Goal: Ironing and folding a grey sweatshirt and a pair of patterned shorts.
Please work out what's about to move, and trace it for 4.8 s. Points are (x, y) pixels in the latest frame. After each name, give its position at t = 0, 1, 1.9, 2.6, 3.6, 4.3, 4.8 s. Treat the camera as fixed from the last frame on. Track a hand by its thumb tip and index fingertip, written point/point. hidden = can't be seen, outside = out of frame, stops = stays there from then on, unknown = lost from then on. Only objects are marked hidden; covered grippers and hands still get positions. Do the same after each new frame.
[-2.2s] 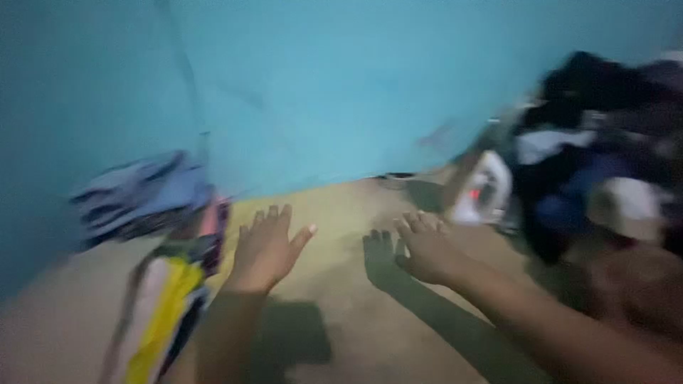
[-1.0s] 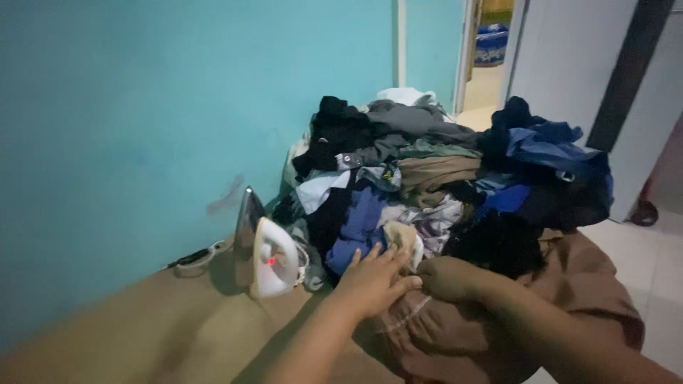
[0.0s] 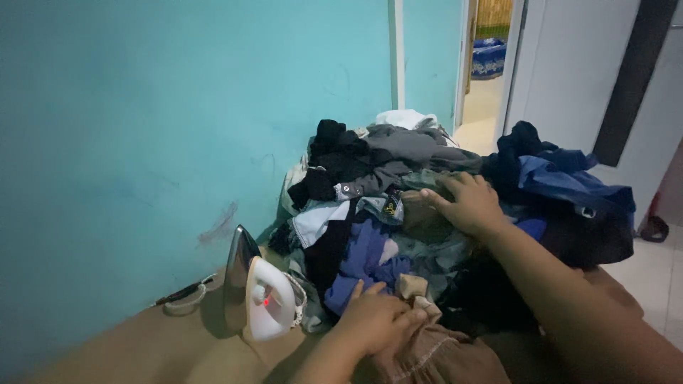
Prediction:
grey Mickey Mouse sweatshirt: (400, 151) (400, 151) (391, 154) (396, 155) outside outside outside
left hand: (421, 313)/(404, 324) (337, 191)/(309, 174) (339, 197)/(345, 181) (320, 146)/(318, 139) outside outside outside
right hand: (426, 197)/(440, 165) (436, 210)/(439, 198) (430, 206)/(435, 202) (435, 212)/(437, 203) (253, 277)/(251, 278) outside outside

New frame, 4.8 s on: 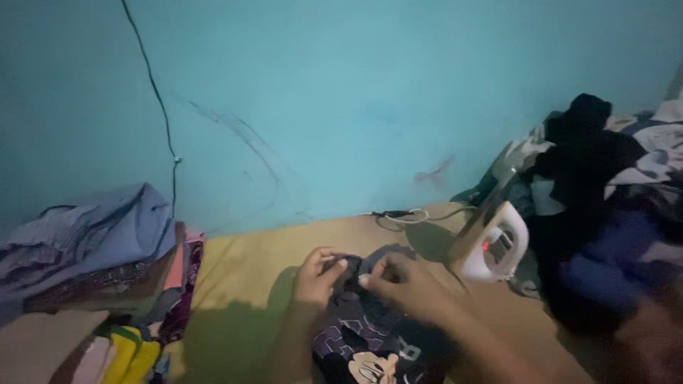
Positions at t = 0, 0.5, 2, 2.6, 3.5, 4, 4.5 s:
grey Mickey Mouse sweatshirt: (376, 331) (351, 318) stops
left hand: (342, 261)/(340, 252) (334, 282)/(339, 271) (335, 266)/(336, 263) (334, 275)/(338, 266) (335, 285)/(334, 264) (333, 289)/(333, 273) (350, 284)/(341, 271)
right hand: (369, 284)/(383, 284) (359, 283)/(358, 276) (360, 277)/(357, 265) (358, 282)/(355, 271) (356, 278)/(355, 264) (357, 285)/(356, 272) (358, 281)/(356, 272)

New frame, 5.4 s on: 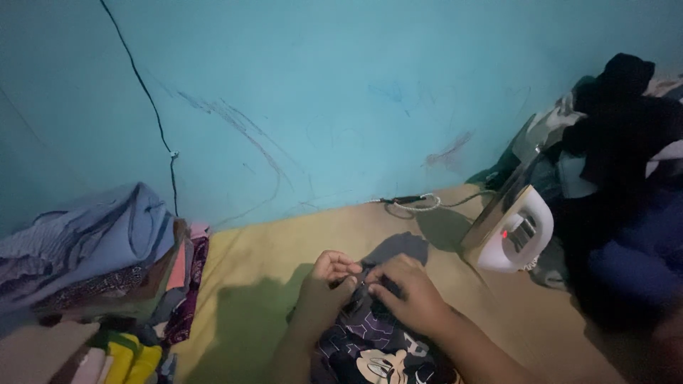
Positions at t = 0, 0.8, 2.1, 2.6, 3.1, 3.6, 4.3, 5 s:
grey Mickey Mouse sweatshirt: (371, 335) (372, 334) (376, 338) (374, 338) (375, 336) (374, 338) (376, 340) (386, 344)
left hand: (353, 280)/(349, 263) (355, 285)/(345, 259) (354, 284)/(346, 267) (359, 286)/(352, 272) (358, 289)/(352, 279) (358, 293)/(354, 284) (363, 292)/(355, 278) (371, 278)/(363, 279)
right hand: (372, 292)/(372, 280) (376, 296)/(376, 279) (379, 300)/(367, 271) (374, 293)/(373, 281) (375, 293)/(374, 286) (369, 294)/(368, 271) (369, 297)/(373, 284) (375, 280)/(378, 268)

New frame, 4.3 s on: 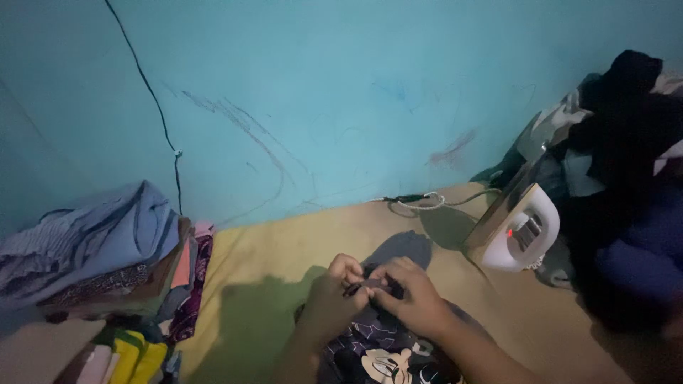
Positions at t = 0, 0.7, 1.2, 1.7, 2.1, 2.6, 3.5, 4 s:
grey Mickey Mouse sweatshirt: (379, 337) (389, 340) (390, 341) (390, 334) (388, 331) (389, 331) (359, 308) (300, 310)
left hand: (366, 289)/(358, 275) (373, 275)/(366, 276) (374, 269)/(365, 276) (353, 261)/(351, 270) (354, 259)/(354, 263) (363, 260)/(359, 263) (295, 235)/(280, 235) (253, 202)/(209, 162)
right hand: (372, 294)/(376, 281) (377, 277)/(381, 265) (375, 280)/(375, 261) (376, 281)/(374, 266) (379, 277)/(381, 264) (379, 275)/(378, 257) (402, 259)/(402, 245) (399, 266)/(392, 251)

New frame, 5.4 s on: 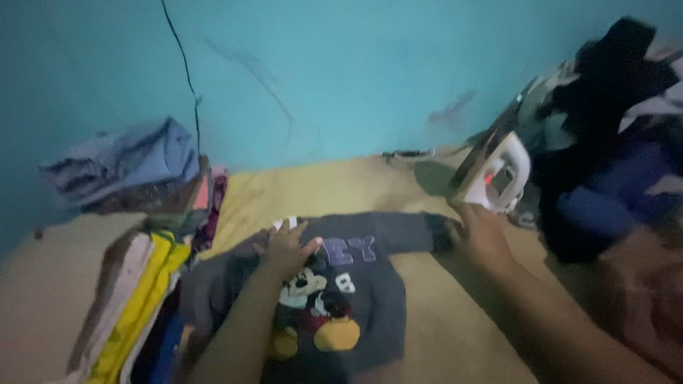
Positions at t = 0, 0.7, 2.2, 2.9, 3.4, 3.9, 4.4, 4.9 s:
grey Mickey Mouse sweatshirt: (326, 288) (320, 314) (321, 306) (327, 297) (327, 291) (326, 289) (320, 287) (313, 283)
white electric iron: (494, 171) (494, 171) (397, 235) (406, 233) (439, 247) (457, 241) (398, 228) (362, 227)
left hand: (320, 242)/(302, 222) (319, 258)/(304, 238) (299, 255)/(291, 244) (303, 256)/(295, 243) (302, 255)/(293, 243) (299, 254)/(290, 239) (297, 252)/(280, 240) (304, 226)/(294, 235)
right hand: (453, 228)/(457, 206) (416, 263)/(422, 236) (389, 210)/(394, 206) (395, 205)/(396, 202) (431, 229)/(434, 224) (444, 219)/(446, 209) (387, 227)/(390, 207) (350, 234)/(351, 218)

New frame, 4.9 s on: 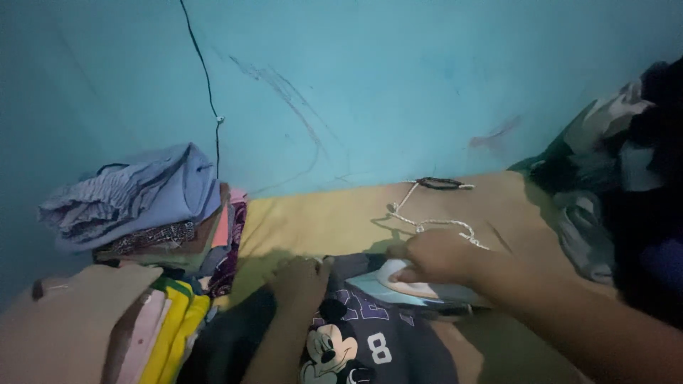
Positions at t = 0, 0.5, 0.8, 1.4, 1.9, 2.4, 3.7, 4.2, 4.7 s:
grey Mickey Mouse sweatshirt: (341, 331) (349, 322) (351, 322) (353, 320) (353, 317) (364, 314) (350, 193) (356, 236) (369, 189)
white electric iron: (416, 283) (410, 273) (431, 273) (461, 270) (471, 276) (495, 260) (608, 260) stops
left hand: (331, 262)/(319, 270) (336, 255)/(327, 257) (337, 255)/(330, 258) (334, 252)/(328, 257) (335, 252)/(327, 254) (367, 256)/(357, 237) (291, 79)/(298, 83) (263, 76)/(284, 82) (283, 76)/(307, 79)
right hand: (393, 282)/(390, 258) (391, 270)/(392, 250) (409, 269)/(409, 248) (438, 259)/(437, 241) (450, 243)/(454, 234) (467, 228)/(474, 220) (445, 272)/(434, 243) (458, 229)/(456, 221) (385, 274)/(403, 210)

